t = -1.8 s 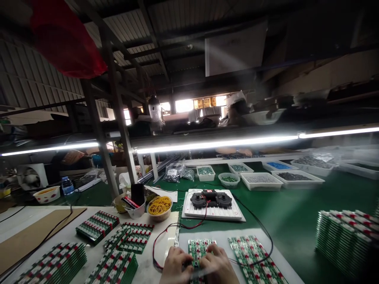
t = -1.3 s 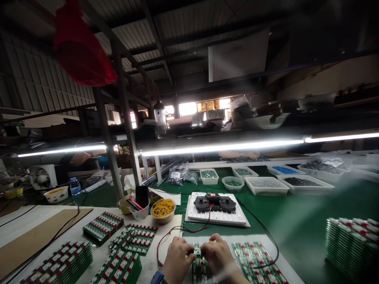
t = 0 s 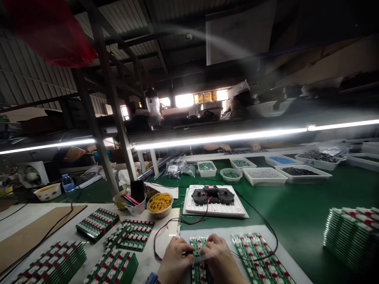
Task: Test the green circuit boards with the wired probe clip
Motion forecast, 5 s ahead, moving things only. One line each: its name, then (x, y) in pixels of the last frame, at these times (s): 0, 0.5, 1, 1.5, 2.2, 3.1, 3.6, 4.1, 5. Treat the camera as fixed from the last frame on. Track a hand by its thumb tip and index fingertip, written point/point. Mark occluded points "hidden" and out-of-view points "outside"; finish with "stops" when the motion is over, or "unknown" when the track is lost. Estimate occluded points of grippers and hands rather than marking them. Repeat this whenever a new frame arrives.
wired probe clip: (197, 253) (196, 252) (196, 252) (197, 252) (196, 250) (196, 244) stops
left hand: (190, 257)/(196, 251) (190, 257)/(195, 252) (190, 256)/(194, 253) (191, 256)/(194, 252) (190, 254)/(195, 250) (191, 247)/(195, 241) stops
right hand: (205, 255)/(203, 258) (200, 257)/(196, 256) (206, 255)/(200, 256) (207, 255)/(200, 257) (207, 251)/(199, 254) (209, 250)/(197, 247) (208, 249)/(198, 249) (207, 252)/(197, 245) (204, 244)/(199, 252)

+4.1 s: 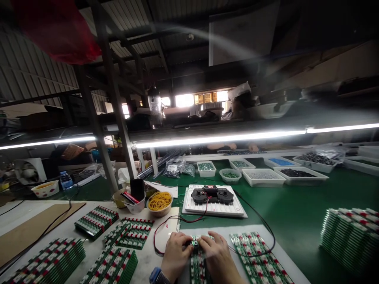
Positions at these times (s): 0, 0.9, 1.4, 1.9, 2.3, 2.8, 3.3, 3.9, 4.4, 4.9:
wired probe clip: (195, 242) (195, 243) (196, 240) (196, 235) (196, 236) (195, 236) (195, 236) (194, 237) (196, 232) (194, 225)
left hand: (191, 246)/(195, 241) (191, 245)/(194, 240) (191, 243)/(194, 240) (191, 237)/(194, 233) (191, 238)/(194, 235) (191, 238)/(194, 234) (191, 238)/(193, 235) (191, 238)/(194, 235) (190, 235)/(193, 231) (186, 228)/(189, 219)
right hand: (207, 251)/(196, 243) (204, 242)/(199, 251) (206, 237)/(200, 244) (205, 234)/(199, 239) (203, 234)/(200, 241) (202, 235)/(198, 241) (202, 234)/(198, 235) (201, 235)/(198, 235) (207, 235)/(197, 230) (242, 218)/(234, 216)

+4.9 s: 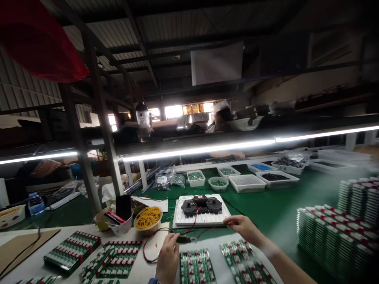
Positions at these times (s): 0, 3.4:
left hand: (176, 244)/(179, 234) outside
right hand: (230, 226)/(223, 224) outside

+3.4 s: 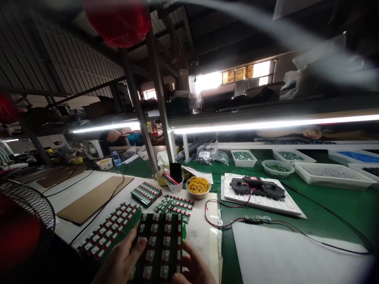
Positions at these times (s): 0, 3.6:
stack of green circuit boards: (160, 248) (181, 237)
right hand: (172, 277)/(172, 238) (193, 263)/(193, 213)

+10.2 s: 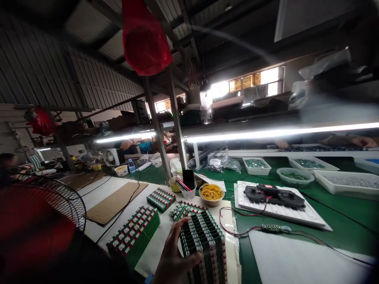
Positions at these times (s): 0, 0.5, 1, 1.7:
stack of green circuit boards: (204, 248) (205, 245) (200, 239) (129, 223)
left hand: (197, 250)/(188, 219) (197, 254)/(186, 216) (186, 254)/(189, 233) (94, 229)/(88, 223)

